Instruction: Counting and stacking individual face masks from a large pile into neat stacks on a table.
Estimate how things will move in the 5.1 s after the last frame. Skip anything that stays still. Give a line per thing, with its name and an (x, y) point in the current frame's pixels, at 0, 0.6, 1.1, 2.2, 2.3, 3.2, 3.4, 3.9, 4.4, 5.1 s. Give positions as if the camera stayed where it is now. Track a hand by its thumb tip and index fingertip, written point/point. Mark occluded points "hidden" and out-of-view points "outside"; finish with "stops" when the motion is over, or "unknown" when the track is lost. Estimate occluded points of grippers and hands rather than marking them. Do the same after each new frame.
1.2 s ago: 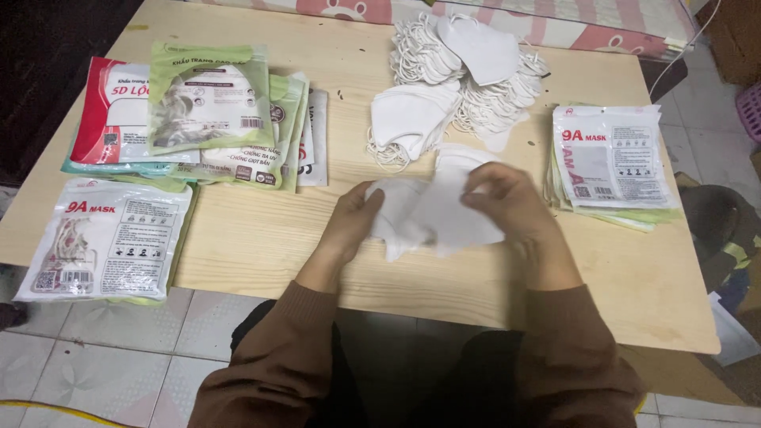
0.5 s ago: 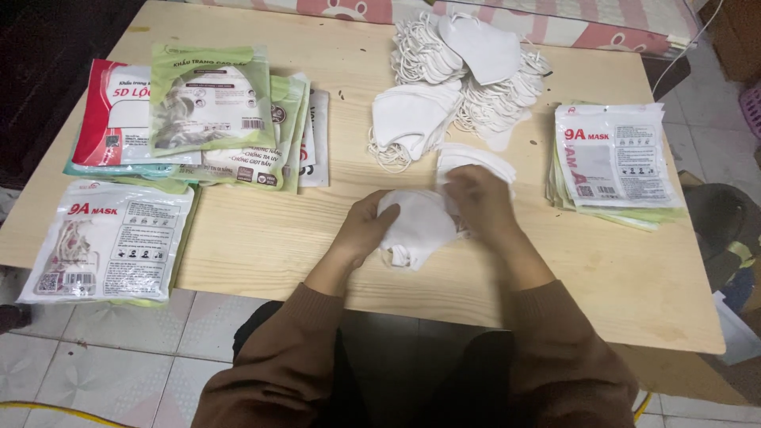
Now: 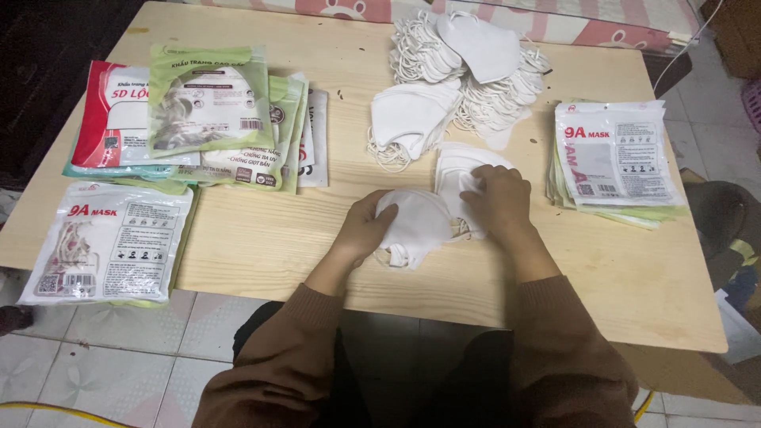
white face mask: (466, 188) (465, 186) (418, 216) (407, 222) (407, 222) hidden hidden hidden hidden hidden
white face mask: hidden hidden (480, 170) (464, 183) (467, 183) (404, 222) (408, 219) (408, 219) (408, 219) hidden
white face mask: hidden hidden hidden hidden hidden (473, 172) (473, 172) (466, 178) (467, 180) (413, 216)
left hand: (394, 206)/(401, 193) (386, 201)/(392, 189) (384, 199)/(388, 187) (390, 201)/(393, 189) (388, 199)/(392, 189) (391, 196)/(392, 190) (388, 199)/(391, 188) (388, 200)/(391, 188) (387, 198)/(390, 189) (378, 188)/(389, 188)
right hand: (469, 195)/(476, 175) (471, 175)/(478, 161) (423, 200)/(429, 190) (475, 188)/(480, 179) (479, 183)/(482, 177) (403, 212)/(412, 198) (459, 178)/(459, 171) (475, 186)/(496, 160) (498, 162)/(500, 161) (437, 193)/(432, 184)

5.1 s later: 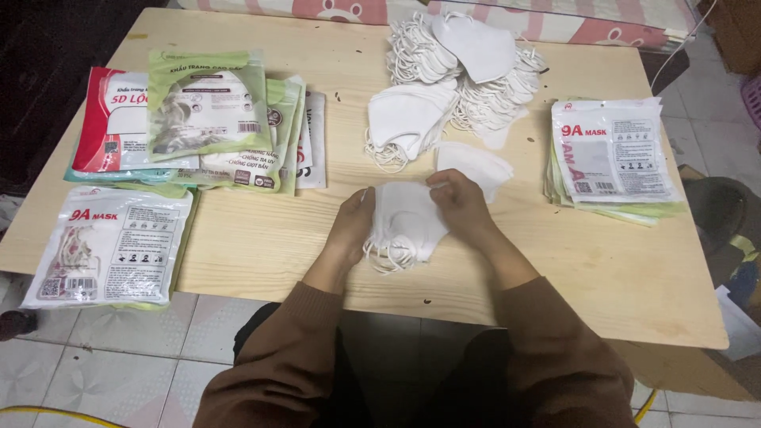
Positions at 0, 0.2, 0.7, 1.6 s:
left hand: (375, 189)/(387, 189) (384, 193)/(389, 192) (375, 188)/(383, 189) (387, 206)/(382, 186)
right hand: (435, 194)/(430, 184) (435, 194)/(427, 186) (450, 178)/(438, 172) (477, 184)/(503, 152)

